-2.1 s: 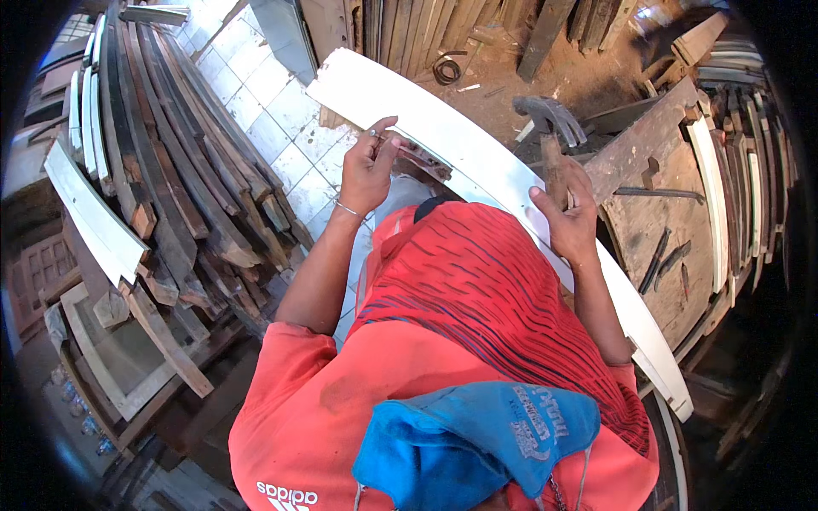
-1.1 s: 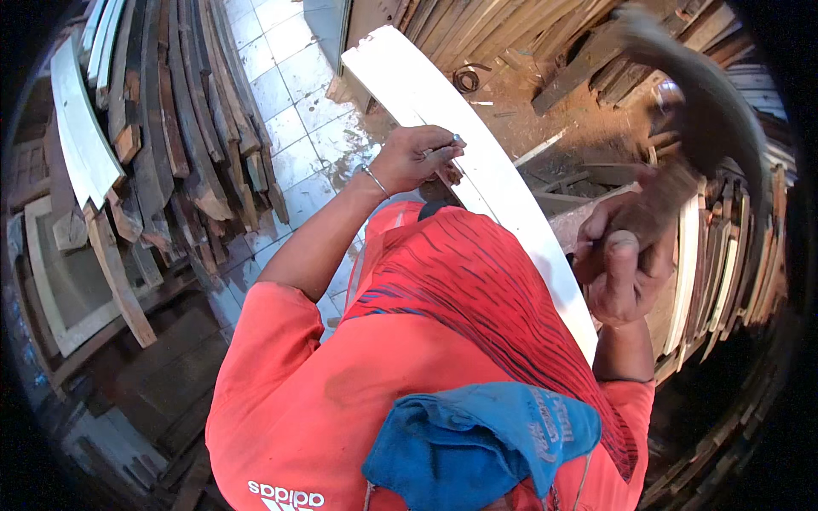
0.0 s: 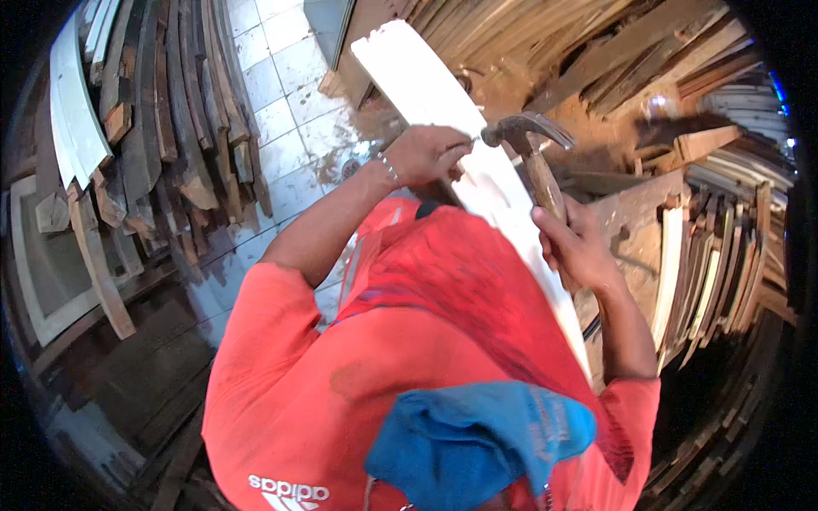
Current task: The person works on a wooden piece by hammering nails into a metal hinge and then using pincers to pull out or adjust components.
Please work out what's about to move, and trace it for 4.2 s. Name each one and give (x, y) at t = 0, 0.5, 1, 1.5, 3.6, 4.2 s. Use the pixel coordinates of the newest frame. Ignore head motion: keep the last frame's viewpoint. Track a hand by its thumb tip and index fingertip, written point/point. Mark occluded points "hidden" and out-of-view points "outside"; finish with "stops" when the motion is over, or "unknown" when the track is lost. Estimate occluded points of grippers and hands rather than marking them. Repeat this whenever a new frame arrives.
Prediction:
claw hammer with wooden handle: (539, 172) (566, 194) (526, 249) (519, 255) (527, 247) (506, 290)
long steel nail: (460, 143) (464, 146) (477, 151) hidden hidden (495, 166)
left hand: (466, 155)/(465, 148) (464, 160)/(464, 153) (516, 130)/(468, 154) (536, 211)/(497, 212) (454, 201)/(451, 199) (501, 176)/(510, 177)
right hand: (541, 220)/(545, 209) (538, 229)/(543, 238) (501, 245)/(526, 252) (496, 247)/(519, 251) (505, 240)/(528, 250) (480, 268)/(495, 274)

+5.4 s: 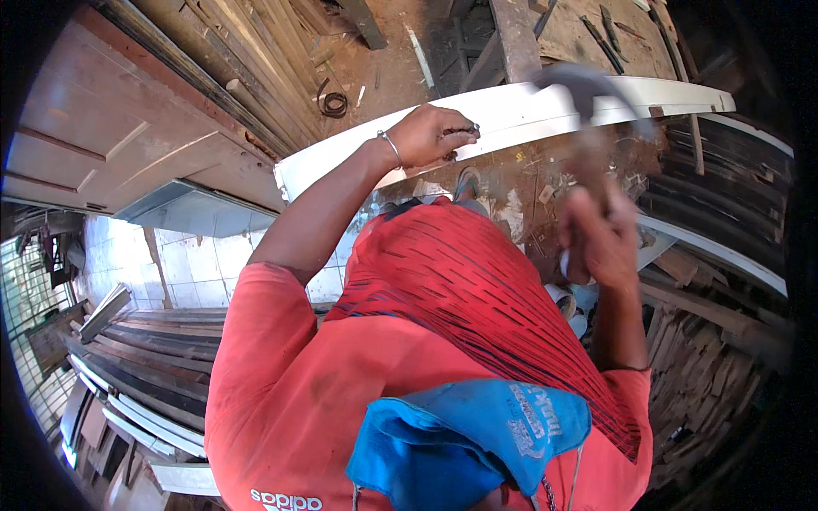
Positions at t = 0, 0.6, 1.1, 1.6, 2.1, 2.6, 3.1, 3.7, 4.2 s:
claw hammer with wooden handle: (588, 147) (721, 245) (522, 170) (500, 105) (511, 104) (499, 102) (499, 99) (501, 101) (516, 111)
long steel nail: (463, 130) (460, 129) (454, 131) (445, 145) (436, 161) (427, 158) (419, 154) (453, 153) (395, 160)
left hand: (469, 142)/(471, 135) (470, 142)/(471, 136) (464, 145)/(460, 140) (497, 118)/(458, 144) (444, 165)/(432, 181) (498, 112)/(482, 142) (430, 156)/(431, 152) (447, 143)/(445, 136) (383, 157)/(378, 151)
right hand: (579, 190)/(569, 181) (639, 229)/(630, 195) (541, 203)/(539, 210) (482, 114)/(498, 94) (490, 127)/(504, 100) (484, 124)/(497, 96) (484, 120)/(499, 93) (484, 119)/(500, 96) (514, 137)/(515, 103)

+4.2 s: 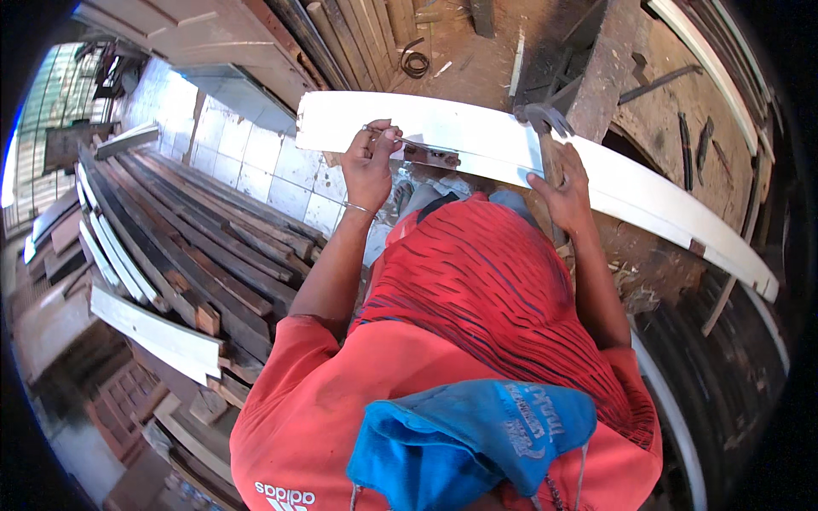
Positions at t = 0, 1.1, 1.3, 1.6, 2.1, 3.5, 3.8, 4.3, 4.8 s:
claw hammer with wooden handle: (550, 156) (515, 89) (485, 131) outside (684, 28) (573, 173) (572, 177) (582, 168) (575, 166)
long steel nail: (399, 139) (416, 141) (422, 134) (419, 137) (420, 135) hidden hidden (461, 144) (482, 138)
left hand: (388, 132)/(389, 124) (427, 139)/(427, 130) (431, 139)/(430, 131) (429, 139)/(429, 129) (431, 138)/(428, 127) (413, 89)/(455, 139) (474, 121)/(471, 151) (483, 159)/(478, 153) (479, 152)/(481, 141)
right hand: (532, 178)/(554, 148) (536, 148)/(516, 110) (500, 150)/(489, 127) (545, 96)/(505, 57) (650, 56)/(542, 26) (552, 183)/(576, 166) (551, 187)/(573, 174) (559, 181)/(592, 169) (553, 175)/(581, 167)

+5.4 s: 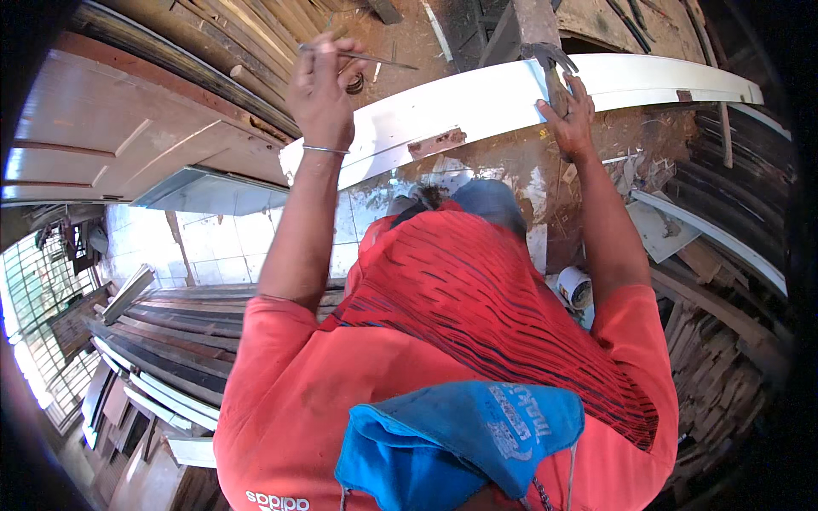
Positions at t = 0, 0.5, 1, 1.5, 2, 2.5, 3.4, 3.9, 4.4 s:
claw hammer with wooden handle: (555, 89) (556, 88) (554, 87) (560, 128) (522, 161) (527, 163) (504, 107) (509, 87) (514, 88)
long steel nail: (364, 57) (441, 108) (449, 108) (458, 112) (459, 117) (464, 114) (462, 128) stops
left hand: (336, 48)/(350, 41) (443, 104)/(448, 87) (462, 109)/(470, 93) (466, 123)/(481, 113) (470, 129)/(479, 120) (468, 133)/(475, 126) outside outside outside
right hand: (540, 106)/(555, 84) (539, 107)/(556, 84) (539, 106)/(555, 85) (542, 153)/(546, 153) (542, 192)/(543, 195) (545, 208)/(542, 208) (523, 135)/(534, 116) (522, 108)/(529, 86) (537, 103)/(535, 80)

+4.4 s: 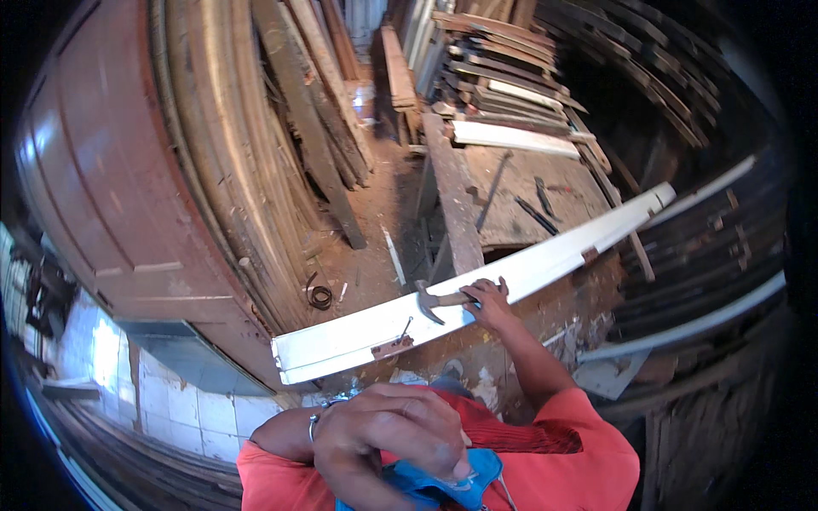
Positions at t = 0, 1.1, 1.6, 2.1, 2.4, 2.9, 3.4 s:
claw hammer with wooden handle: (447, 300) (448, 318) (448, 318) (448, 318) (456, 295) (458, 273) (442, 271)
long steel nail: (406, 328) (398, 338) (391, 342) (395, 336) (397, 333) (372, 349) (380, 339)
left hand: outside/(433, 508) (379, 418)/(376, 416) (364, 375)/(356, 372) (397, 340)/(387, 336) (394, 334)/(387, 334) (366, 350)/(351, 341) (382, 336)/(377, 330)
right hand: (466, 308)/(463, 291) (374, 319)/(394, 333) (341, 332)/(372, 342) (359, 332)/(340, 320) (455, 291)/(446, 278) (469, 284)/(468, 280) (464, 280)/(463, 279)

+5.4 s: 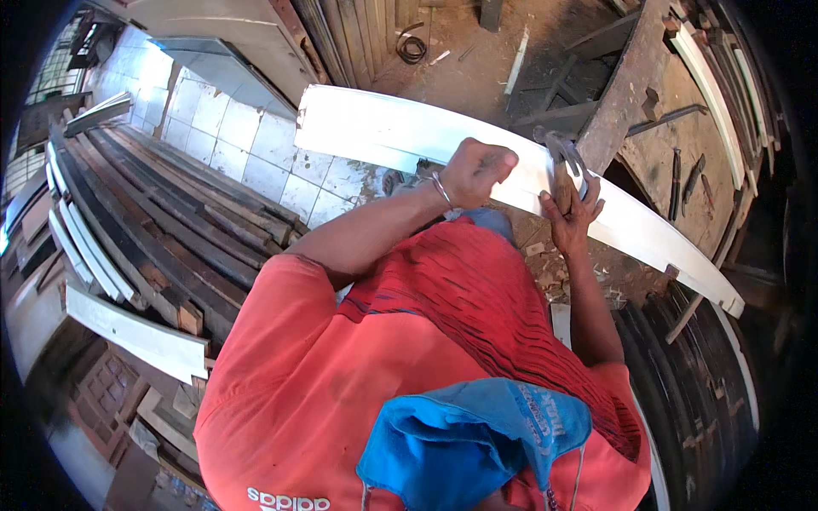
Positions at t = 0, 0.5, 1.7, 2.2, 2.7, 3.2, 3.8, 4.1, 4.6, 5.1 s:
claw hammer with wooden handle: (562, 179) (572, 180) (655, 191) (672, 153) stops
long steel nail: hidden (451, 159) (489, 189) (412, 130) (610, 134) (670, 152) hidden hidden hidden hidden
black-handled pincers: (675, 183) (675, 183) (675, 183) (671, 170) (687, 198) (680, 207) (662, 174) (632, 150) (476, 130) (457, 126)
left hand: (512, 158)/(499, 176) (475, 175)/(470, 175) (452, 178)/(441, 170) (278, 146)/(279, 128) (583, 123)/(581, 123) (610, 169)/(606, 153) (558, 211)/(556, 207) (441, 152)/(434, 141) (469, 147)/(465, 123) (456, 143)/(447, 129)
right hand: (543, 199)/(564, 178) (551, 194)/(576, 180) (650, 205)/(658, 201) (663, 183)/(671, 180) (680, 200)/(677, 198) (668, 215)/(667, 210) (668, 192)/(664, 166) (646, 135)/(635, 115) (520, 49)/(465, 63) (490, 36)/(433, 68)

